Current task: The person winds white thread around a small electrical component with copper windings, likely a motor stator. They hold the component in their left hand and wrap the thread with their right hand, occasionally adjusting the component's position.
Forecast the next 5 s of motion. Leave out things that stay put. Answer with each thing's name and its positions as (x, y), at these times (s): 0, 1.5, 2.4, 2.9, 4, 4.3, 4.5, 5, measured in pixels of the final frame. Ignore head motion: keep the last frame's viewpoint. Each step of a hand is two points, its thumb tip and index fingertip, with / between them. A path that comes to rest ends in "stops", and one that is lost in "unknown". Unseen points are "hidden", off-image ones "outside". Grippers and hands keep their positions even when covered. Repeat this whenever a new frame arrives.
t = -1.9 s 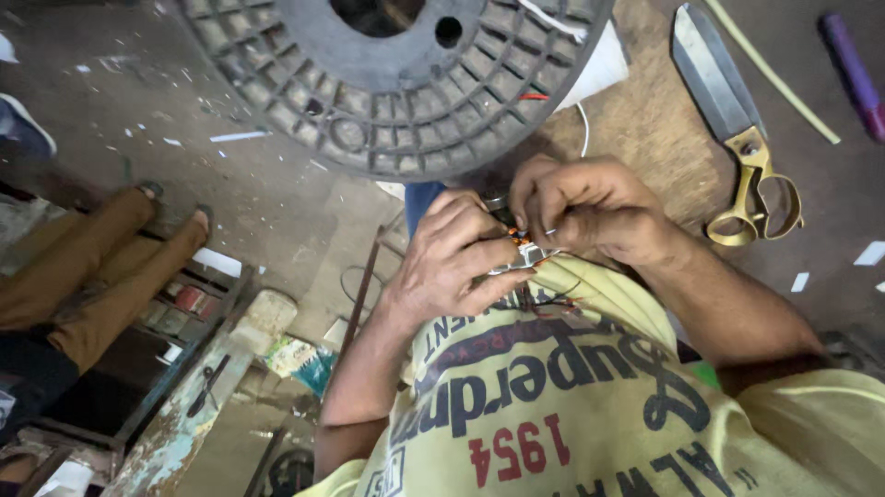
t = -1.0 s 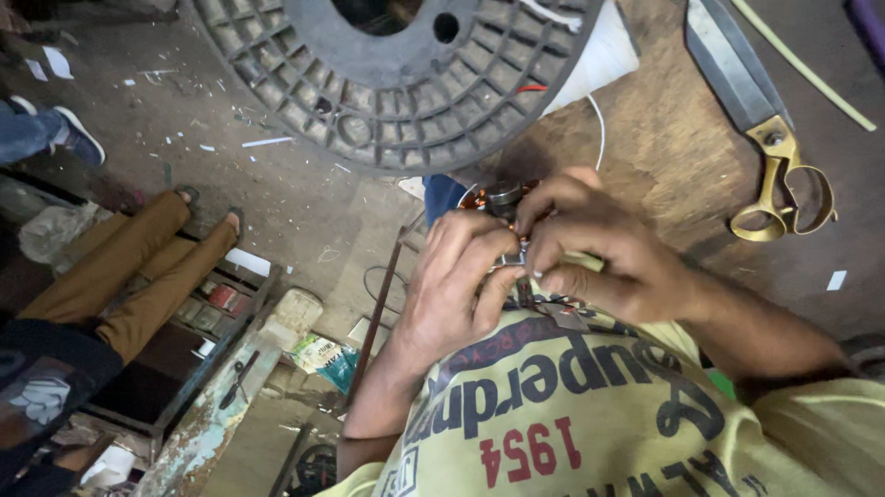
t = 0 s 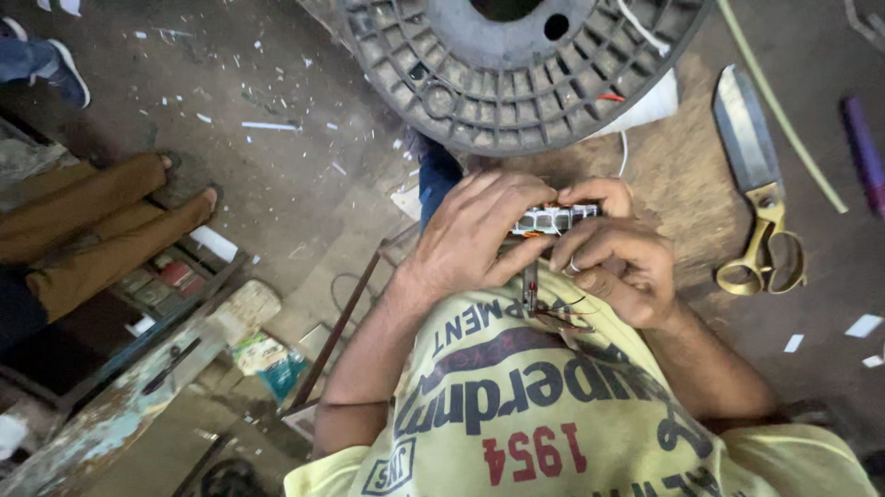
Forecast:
motor stator with copper windings: (548, 221) (542, 221) (541, 219) (538, 228) (563, 254) (572, 253) (572, 249) (567, 239)
white thread: (574, 264) (604, 248) (595, 244) (583, 210) (590, 232) (598, 226) (610, 232) (643, 210)
left hand: (542, 243)/(544, 194) (562, 241)/(549, 203) (550, 238)/(543, 207) (555, 245)/(544, 217) (586, 285)/(560, 250) (574, 277)/(554, 249) (569, 279)/(545, 254) (571, 287)/(555, 257)
right hand: (573, 281)/(582, 271) (616, 256)/(614, 262) (607, 252)/(598, 255) (595, 215)/(588, 220) (600, 236)/(591, 244) (612, 216)/(605, 233) (634, 209)/(628, 234) (674, 185)/(645, 217)

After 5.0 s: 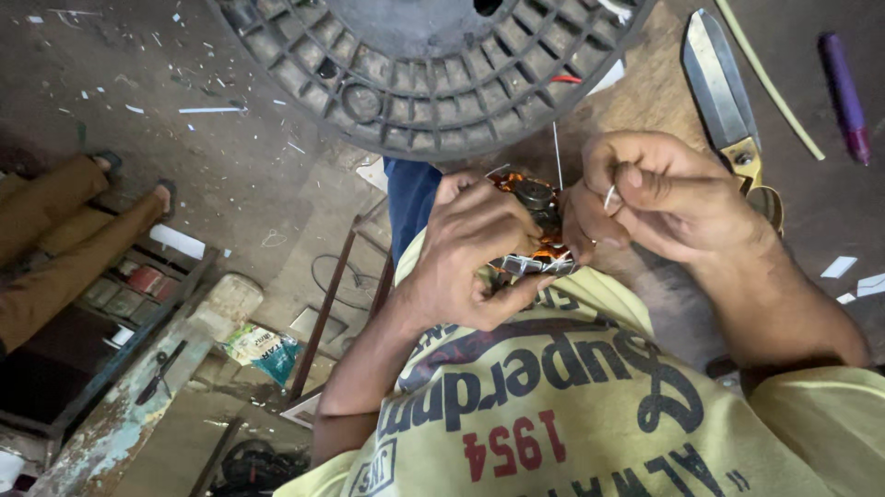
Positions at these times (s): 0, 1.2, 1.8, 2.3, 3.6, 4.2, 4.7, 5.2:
motor stator with copper windings: (534, 235) (554, 224) (541, 211) (536, 212) (523, 213) (523, 207) (510, 206) (532, 179)
white thread: (608, 197) (599, 197) (582, 191) (578, 187) (563, 216) (570, 213) (561, 193) (641, 175)
left hand: (544, 284)/(522, 257) (554, 279)/(546, 252) (538, 275)/(540, 254) (536, 284)/(531, 254) (506, 261)/(510, 222) (515, 257)/(519, 225) (514, 232)/(512, 180) (499, 221)/(506, 139)
right hand: (639, 169)/(612, 204) (641, 244)/(638, 256) (640, 220)/(626, 227) (623, 224)/(623, 230) (563, 292)/(558, 288) (566, 291)/(562, 286) (591, 242)/(588, 230) (675, 183)/(665, 168)

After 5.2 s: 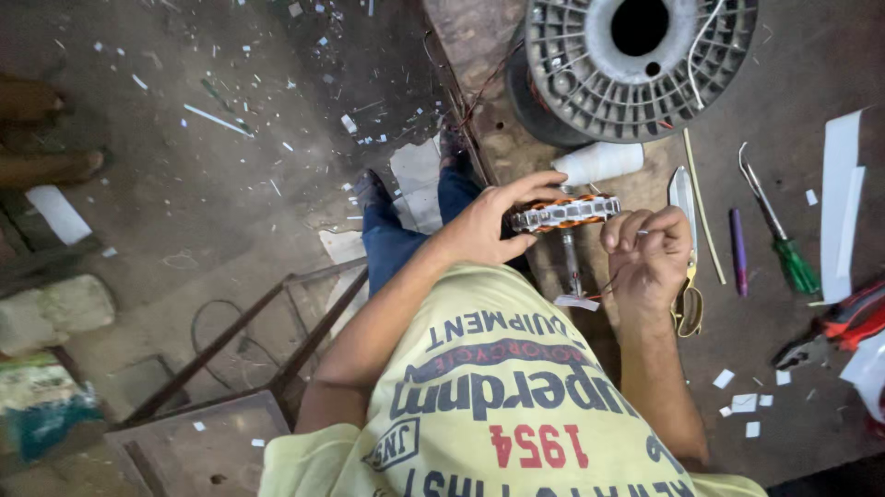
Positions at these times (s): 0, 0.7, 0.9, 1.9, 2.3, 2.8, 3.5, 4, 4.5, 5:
motor stator with copper windings: (564, 214) (583, 218) (588, 212) (563, 216) (554, 228) (548, 235) (549, 236) (560, 223) (555, 225) (562, 230)
white thread: (639, 232) (677, 227) (648, 234) (603, 249) (609, 259) (611, 267) (618, 242) (609, 259) (592, 274) (616, 232)
left hand: (524, 241)/(559, 179) (544, 250)/(588, 194) (581, 245)/(591, 196) (539, 238)/(561, 235) (530, 249)/(548, 245) (529, 247)/(543, 253) (523, 251)/(546, 256) (551, 244)/(568, 202) (540, 248)/(559, 212) (548, 255)/(567, 225)
right hand: (664, 237)/(651, 235) (708, 221)/(689, 216) (672, 235)/(661, 231) (609, 256)/(605, 260) (621, 271)/(617, 273) (619, 271)/(621, 275) (638, 245)/(621, 251) (621, 265)/(615, 269) (594, 282)/(595, 283) (628, 223)/(620, 233)

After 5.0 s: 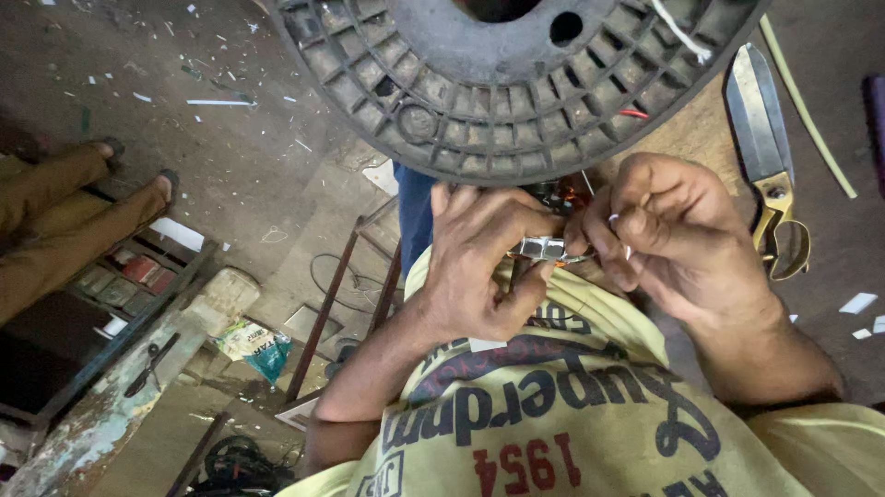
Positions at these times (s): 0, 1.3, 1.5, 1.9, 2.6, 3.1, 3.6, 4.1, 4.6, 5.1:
motor stator with copper windings: (548, 235) (536, 246) (537, 242) (545, 257) (547, 239) (553, 235) (557, 237) (561, 236) (552, 243) (545, 225)
white thread: (618, 232) (623, 264) (632, 258) (586, 216) (615, 205) (627, 233) (623, 258) (624, 258) (589, 203) (581, 236)
left hand: (537, 271)/(550, 231) (552, 297)/(531, 258) (554, 295)/(533, 256) (556, 298)/(529, 263) (557, 289)/(557, 261) (554, 285)/(547, 260) (543, 285)/(541, 258) (551, 282)/(547, 254) (558, 295)/(555, 256) (550, 242)/(539, 216)
right hand: (634, 217)/(628, 229) (649, 259)/(640, 275) (652, 265)/(646, 280) (590, 189)/(576, 200) (632, 204)/(633, 222) (654, 240)/(640, 243) (635, 267)/(641, 268) (647, 259)/(642, 265) (604, 197)/(601, 210) (588, 244)/(595, 246)

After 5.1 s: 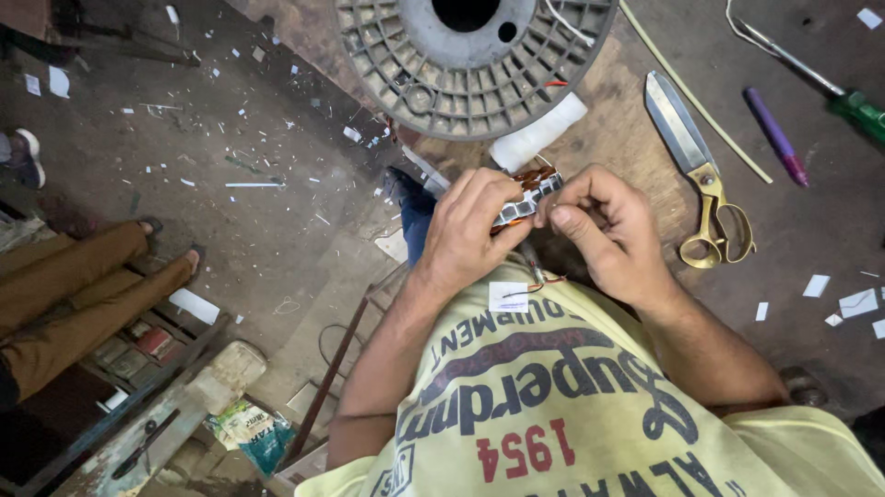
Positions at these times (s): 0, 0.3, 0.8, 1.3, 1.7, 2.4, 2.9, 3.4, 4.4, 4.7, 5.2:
white thread: (552, 207) (550, 215) (584, 165) (538, 166) (524, 173) (560, 232) (575, 236) (567, 226) (566, 209) (571, 200) (563, 199)
left hand: (529, 221)/(516, 190) (524, 220)/(518, 179) (544, 236)/(525, 199) (542, 238)/(528, 215) (536, 235)/(520, 219) (542, 229)/(519, 203) (535, 234)/(519, 206) (518, 243)/(528, 193) (523, 229)/(520, 192) (527, 234)/(525, 208) (523, 211)/(523, 172)
right hand: (558, 213)/(565, 216) (556, 218)/(560, 219) (601, 164)/(595, 172) (542, 161)/(545, 173) (534, 169)/(539, 180) (564, 241)/(568, 240) (585, 239)/(585, 243) (577, 225)/(577, 230) (577, 211)/(578, 214) (583, 199)/(579, 201) (573, 202)/(572, 199)

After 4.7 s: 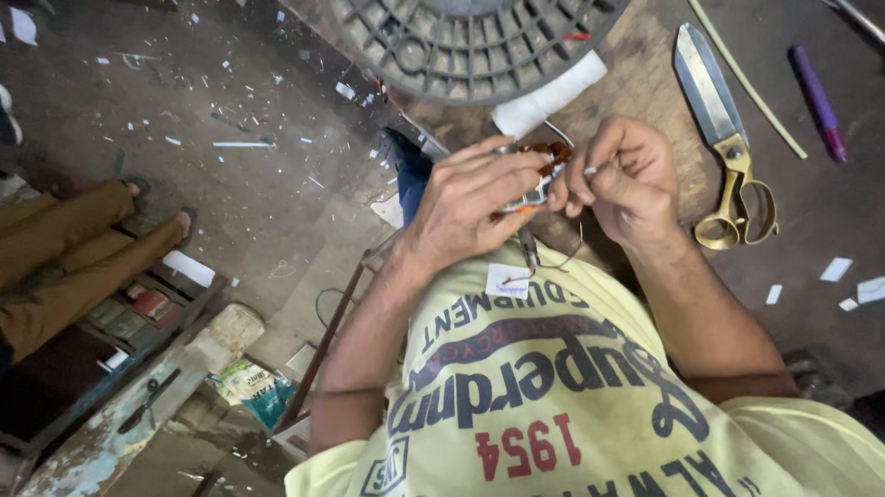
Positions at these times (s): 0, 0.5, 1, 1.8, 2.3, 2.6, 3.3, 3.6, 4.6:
motor stator with copper windings: (531, 181) (520, 172) (508, 176) (508, 176) (509, 188) (516, 192) (540, 185) (538, 195) (539, 204)
white thread: (589, 171) (582, 169) (577, 192) (582, 234) (589, 145) (560, 129) (578, 133) (570, 138) (562, 174)
left hand: (538, 209)/(538, 179) (535, 182)/(537, 137) (522, 197)/(521, 151) (513, 199)/(519, 158) (517, 207)/(517, 168) (518, 212)/(527, 173) (566, 210)/(542, 168) (559, 208)/(549, 169) (560, 223)/(548, 189)
right hand: (605, 170)/(599, 173) (593, 173)/(591, 170) (593, 194)/(589, 189) (594, 253)/(594, 240) (609, 146)/(600, 156) (574, 127)/(568, 138) (589, 138)/(590, 142) (579, 138)/(581, 140) (587, 143)/(584, 150)

